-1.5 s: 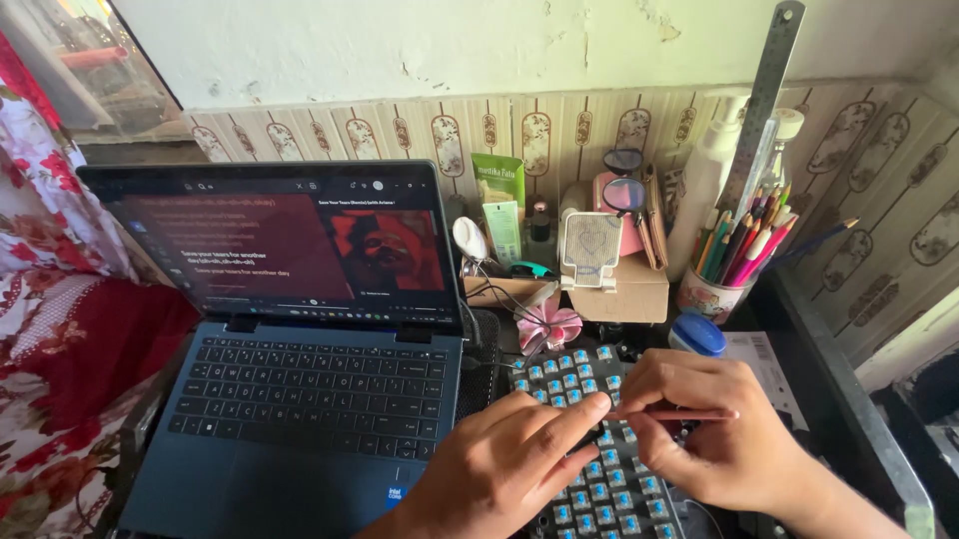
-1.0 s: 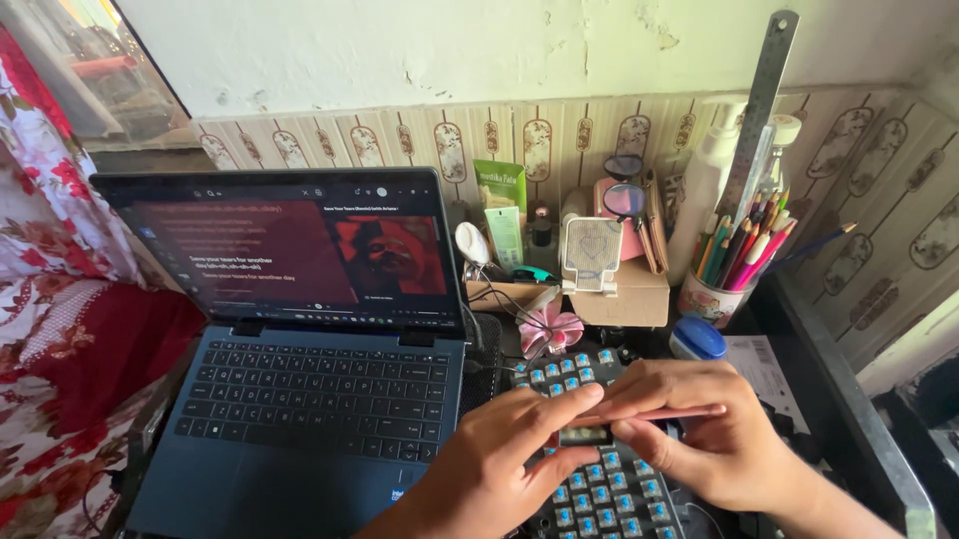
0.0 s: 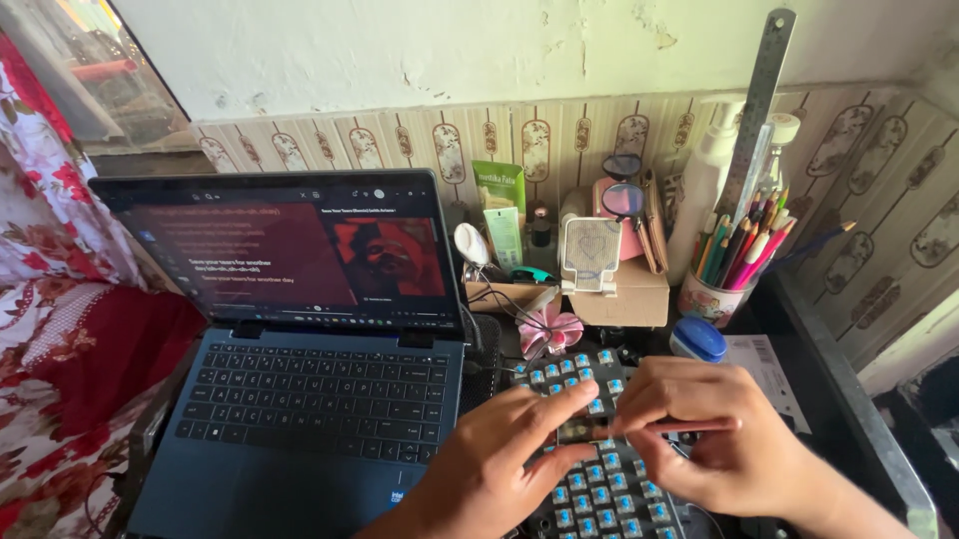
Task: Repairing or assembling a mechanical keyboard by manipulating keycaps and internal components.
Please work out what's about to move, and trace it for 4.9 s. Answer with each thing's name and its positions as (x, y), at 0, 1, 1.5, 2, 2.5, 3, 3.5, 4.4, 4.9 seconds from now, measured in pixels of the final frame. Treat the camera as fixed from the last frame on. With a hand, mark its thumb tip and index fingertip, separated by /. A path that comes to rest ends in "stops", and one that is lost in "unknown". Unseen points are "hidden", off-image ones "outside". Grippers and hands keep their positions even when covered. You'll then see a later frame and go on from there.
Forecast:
thin pink brush: (671, 427) (654, 437) (657, 435) (657, 443) (660, 447) (685, 316) (734, 290) (769, 262) (738, 293)
wide black keycap: (581, 431) (584, 432) (583, 429) hidden hidden hidden (693, 465) hidden hidden
left hand: (590, 458)/(585, 383) (570, 435)/(590, 385) (575, 443)/(588, 384) (577, 448)/(588, 384) (576, 448)/(587, 384) (582, 423)/(565, 409) (704, 477)/(709, 456) (763, 417)/(755, 414) outside
right hand: (642, 438)/(624, 430) (624, 446)/(617, 435) (632, 443)/(626, 427) (627, 446)/(620, 440) (631, 443)/(622, 428) (672, 322)/(665, 323) (719, 283)/(711, 307) (762, 254)/(747, 260) (721, 291)/(726, 300)

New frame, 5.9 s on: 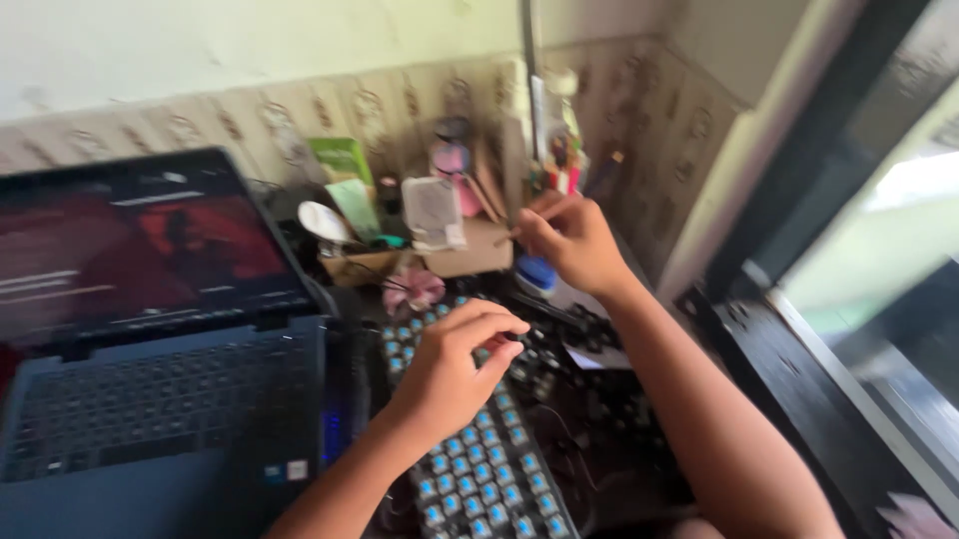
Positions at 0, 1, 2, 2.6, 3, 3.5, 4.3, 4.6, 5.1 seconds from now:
thin pink brush: (536, 220) (480, 349) (481, 336) (489, 333) (487, 322) (491, 325) (476, 332) (479, 323) (518, 233)
wide black keycap: (512, 337) (386, 333) hidden hidden hidden (407, 338) (408, 340) (408, 340) hidden
left hand: (519, 352)/(523, 333) (395, 350)/(380, 316) (405, 359)/(395, 321) (406, 359)/(393, 319) (407, 359)/(395, 320) (407, 360)/(392, 321) (407, 357)/(395, 323) (410, 359)/(396, 322) (504, 389)/(492, 365)
right hand: (524, 214)/(522, 238) (447, 344)/(439, 335) (446, 352)/(445, 344) (462, 338)/(453, 330) (463, 332)/(457, 329) (465, 331)/(457, 325) (446, 349)/(447, 339) (452, 332)/(448, 324) (500, 227)/(500, 235)

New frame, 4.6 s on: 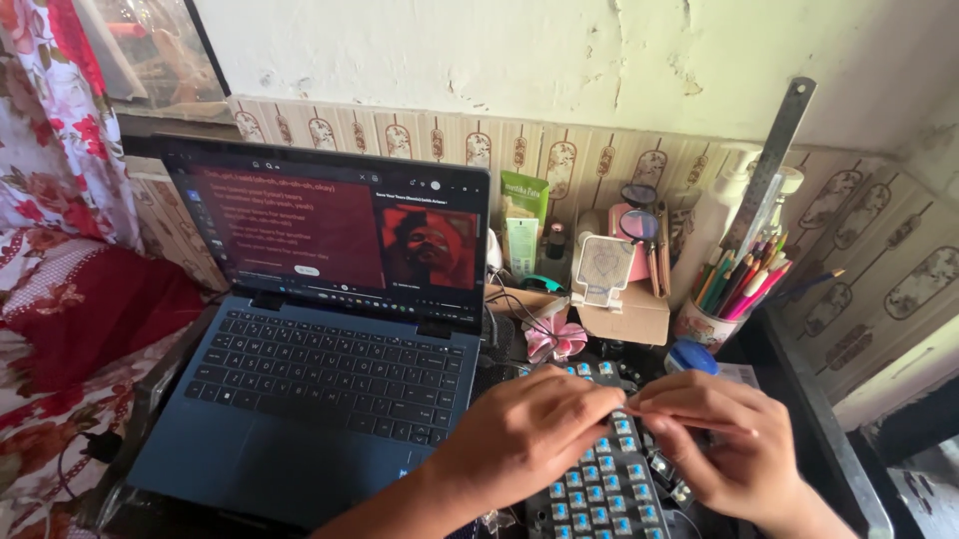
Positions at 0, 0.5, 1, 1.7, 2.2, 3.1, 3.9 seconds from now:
thin pink brush: (689, 421) (736, 334) (733, 329) (713, 337) (717, 391) (697, 413) (695, 423)
wide black keycap: hidden hidden hidden (665, 456) (609, 401) (596, 416) (594, 415)
left hand: (602, 431)/(616, 395) (687, 496)/(682, 466) (683, 518)/(683, 489) (653, 464)/(656, 448) (599, 418)/(595, 383) (582, 431)/(581, 395) (581, 433)/(573, 399)
right hand: (652, 418)/(651, 409) (719, 322)/(713, 329) (713, 323)/(716, 326) (696, 332)/(698, 336) (693, 388)/(696, 404) (715, 417)/(692, 418) (691, 429)/(675, 424)

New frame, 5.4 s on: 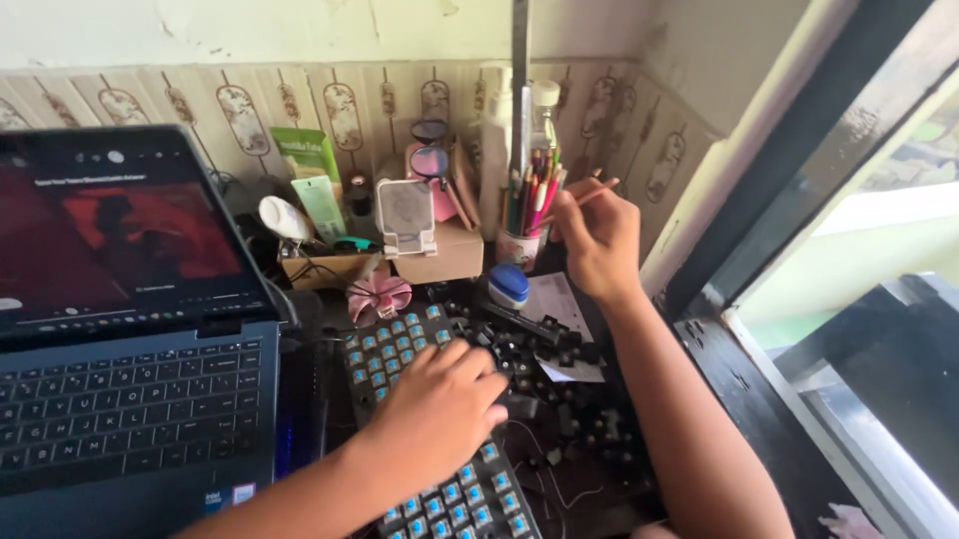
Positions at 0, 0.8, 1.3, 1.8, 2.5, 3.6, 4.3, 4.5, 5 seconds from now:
thin pink brush: (578, 201) (588, 195) (480, 317) (473, 347) (474, 355) (482, 316) (483, 279) (473, 298) (516, 348)
long black spacebar: (521, 323) (474, 303) (387, 345) (386, 353) (390, 353) (392, 357) (412, 341) (373, 371) (401, 336)
left hand: (506, 423)/(489, 400) (467, 301)/(473, 274) (385, 308)/(419, 290) (391, 320)/(415, 302) (390, 320)/(420, 307) (393, 327)/(418, 298) (398, 372)/(385, 327) (383, 380)/(374, 352) (361, 361)/(339, 350)
right hand: (563, 193)/(554, 210) (571, 188)/(563, 208) (456, 335)/(464, 328) (443, 372)/(451, 373) (441, 380)/(443, 377) (485, 333)/(476, 339) (473, 288)/(456, 274) (450, 293)/(439, 273) (557, 369)/(546, 339)

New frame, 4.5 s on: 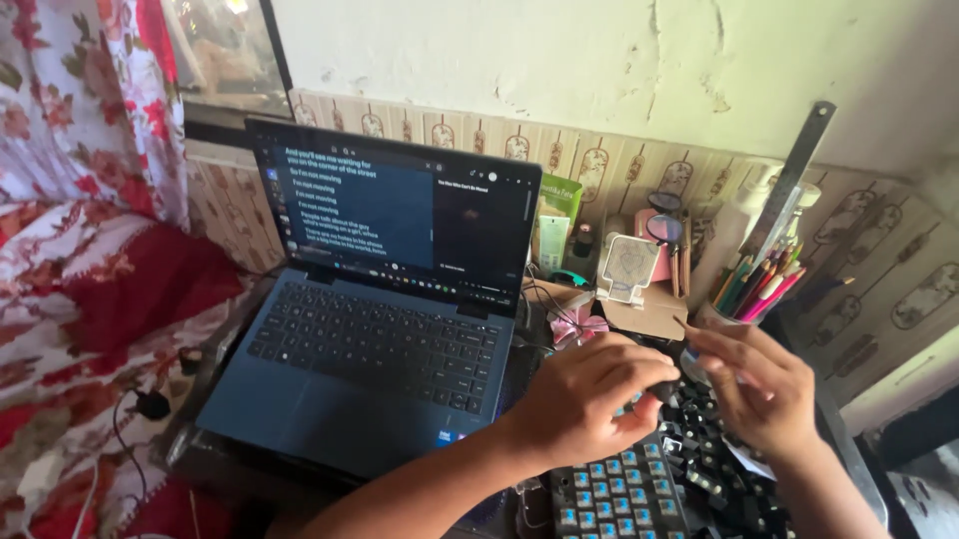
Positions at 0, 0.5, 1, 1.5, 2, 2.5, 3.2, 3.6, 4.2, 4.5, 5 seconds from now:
thin pink brush: (722, 359) (769, 415) (722, 423) (779, 401) (752, 403) (789, 387) (770, 397) (755, 401) (801, 378) stops
long black spacebar: (664, 383) (693, 366) (697, 368) (674, 359) (673, 356) (675, 355) (672, 348) (668, 349) (669, 356) stops
left hand: (651, 395)/(668, 369) (632, 374)/(626, 359) (641, 401)/(631, 373) stops
right hand: (701, 348)/(693, 328) (816, 447)/(805, 417) (709, 405)/(697, 390) (758, 377)/(741, 368) (741, 380)/(725, 379) (775, 368)/(749, 365) (756, 367)/(740, 370) (755, 374)/(737, 370) (799, 371)/(782, 354) (789, 361)/(769, 353) (792, 360)/(771, 354)

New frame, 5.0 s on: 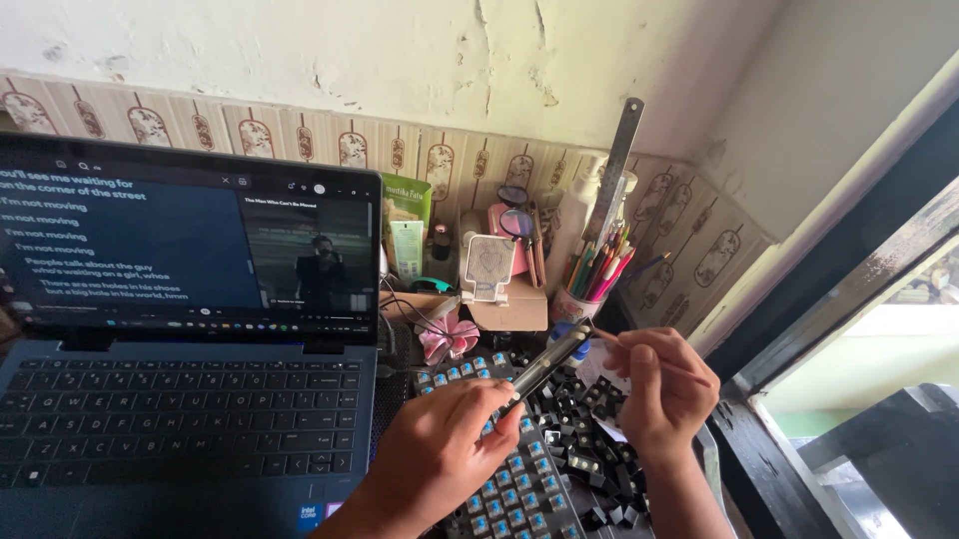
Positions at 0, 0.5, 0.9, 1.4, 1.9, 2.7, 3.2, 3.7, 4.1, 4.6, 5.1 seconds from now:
thin pink brush: (647, 356) (647, 357) (646, 363) (648, 354) (630, 372) (655, 358) (630, 375) (583, 417) (583, 423) (594, 418) (596, 414)
long black spacebar: (541, 368) (542, 372) (544, 370) (546, 372) (545, 371) (547, 372) (545, 371) (550, 375) (551, 379) stops
left hand: (515, 411)/(504, 391) (518, 413)/(504, 394) (518, 417)/(504, 400) (519, 418)/(508, 405) (519, 421)/(511, 405) (522, 422)/(511, 407) (519, 420)/(511, 408) (517, 425)/(509, 408) (523, 435)/(515, 407) (526, 431)/(518, 408) (524, 434)/(521, 411)
right hand: (641, 341)/(624, 337) (642, 343)/(625, 334) (636, 347)/(617, 339) (638, 344)/(618, 340) (619, 348)/(603, 353) (641, 342)/(623, 347) (614, 349)/(598, 365) (569, 400)/(558, 399) (555, 423)/(547, 418) (566, 421)/(563, 411) (577, 403)/(565, 401)

